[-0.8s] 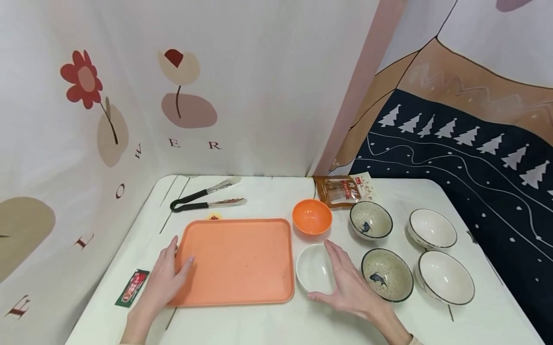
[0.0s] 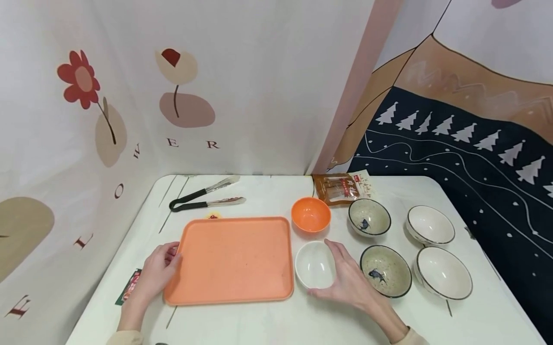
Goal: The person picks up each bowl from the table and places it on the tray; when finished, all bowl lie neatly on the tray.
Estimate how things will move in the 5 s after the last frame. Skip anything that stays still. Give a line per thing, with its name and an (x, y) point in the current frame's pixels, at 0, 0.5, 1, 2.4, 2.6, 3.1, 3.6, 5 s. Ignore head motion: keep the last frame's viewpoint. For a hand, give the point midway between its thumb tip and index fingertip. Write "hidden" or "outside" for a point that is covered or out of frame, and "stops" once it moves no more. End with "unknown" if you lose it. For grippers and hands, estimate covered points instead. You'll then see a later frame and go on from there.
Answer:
plain white bowl: (317, 266) (293, 262) (255, 266) (180, 281) (174, 282) (171, 282) (176, 281) (176, 281)
right hand: (309, 264) (284, 261) (245, 267) (171, 282) (165, 280) (161, 281) (201, 242) (301, 210)

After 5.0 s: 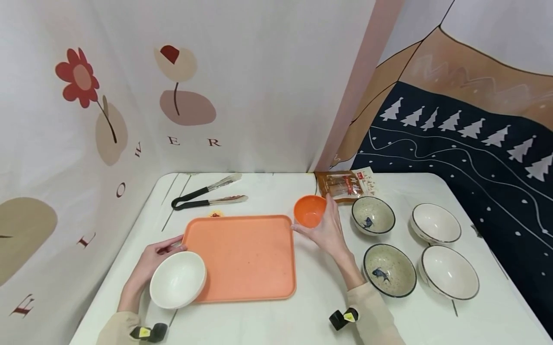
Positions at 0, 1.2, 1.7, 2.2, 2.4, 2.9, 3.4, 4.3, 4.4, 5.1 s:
small orange bowl: (311, 212) (296, 204) (250, 215) (220, 227) (214, 226) (202, 224) stops
right hand: (304, 209) (291, 205) (245, 215) (215, 225) (208, 226) (196, 224) (193, 223) (259, 202) (267, 202) (333, 210)

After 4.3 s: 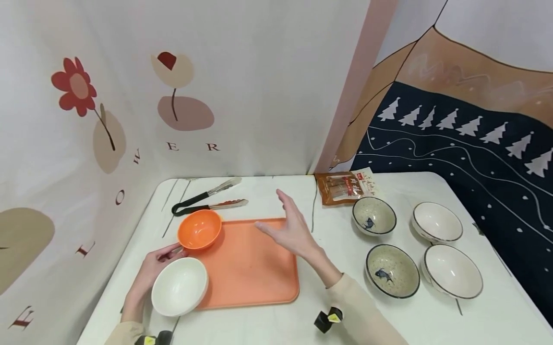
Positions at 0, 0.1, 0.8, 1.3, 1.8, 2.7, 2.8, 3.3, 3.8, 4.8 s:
gray-green bowl with fish design: (393, 270) (393, 270) (393, 270) (393, 270) (393, 270) (392, 270) (392, 270) (377, 259) (333, 247) (256, 268)
right hand: (259, 206) (268, 205) (334, 212) (372, 232) (386, 261) (390, 274) (390, 273) (373, 262) (330, 247) (251, 269)

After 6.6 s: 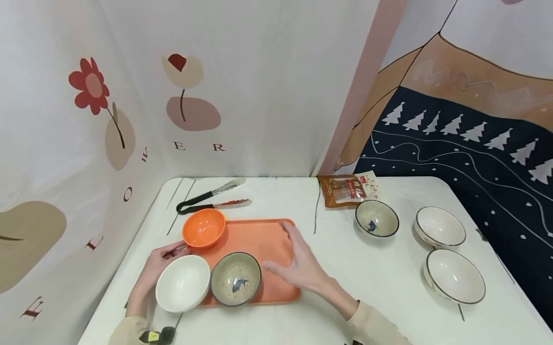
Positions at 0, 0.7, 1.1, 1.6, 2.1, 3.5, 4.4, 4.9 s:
gray-green bowl with fish design: (377, 218) (377, 218) (377, 218) (377, 218) (377, 218) (333, 203) (268, 226) (250, 229)
right hand: (264, 241) (333, 205) (363, 203) (374, 213) (374, 220) (330, 203) (263, 226) (243, 227)

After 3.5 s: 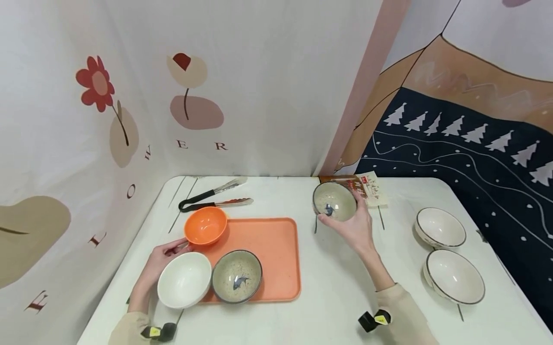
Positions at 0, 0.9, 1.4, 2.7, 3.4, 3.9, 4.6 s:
gray-green bowl with fish design: (334, 202) (269, 225) (251, 227) (245, 226) stops
right hand: (331, 203) (264, 224) (245, 225) (269, 217) (339, 225) (396, 241) (463, 265)

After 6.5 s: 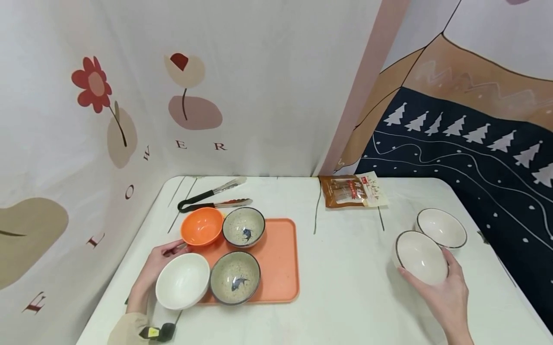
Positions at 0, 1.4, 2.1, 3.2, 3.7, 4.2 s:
white bowl with dark rim: (421, 259) (300, 264) (284, 269) stops
right hand: (420, 258) (293, 264) (278, 270) (282, 267) (315, 243) (369, 212)

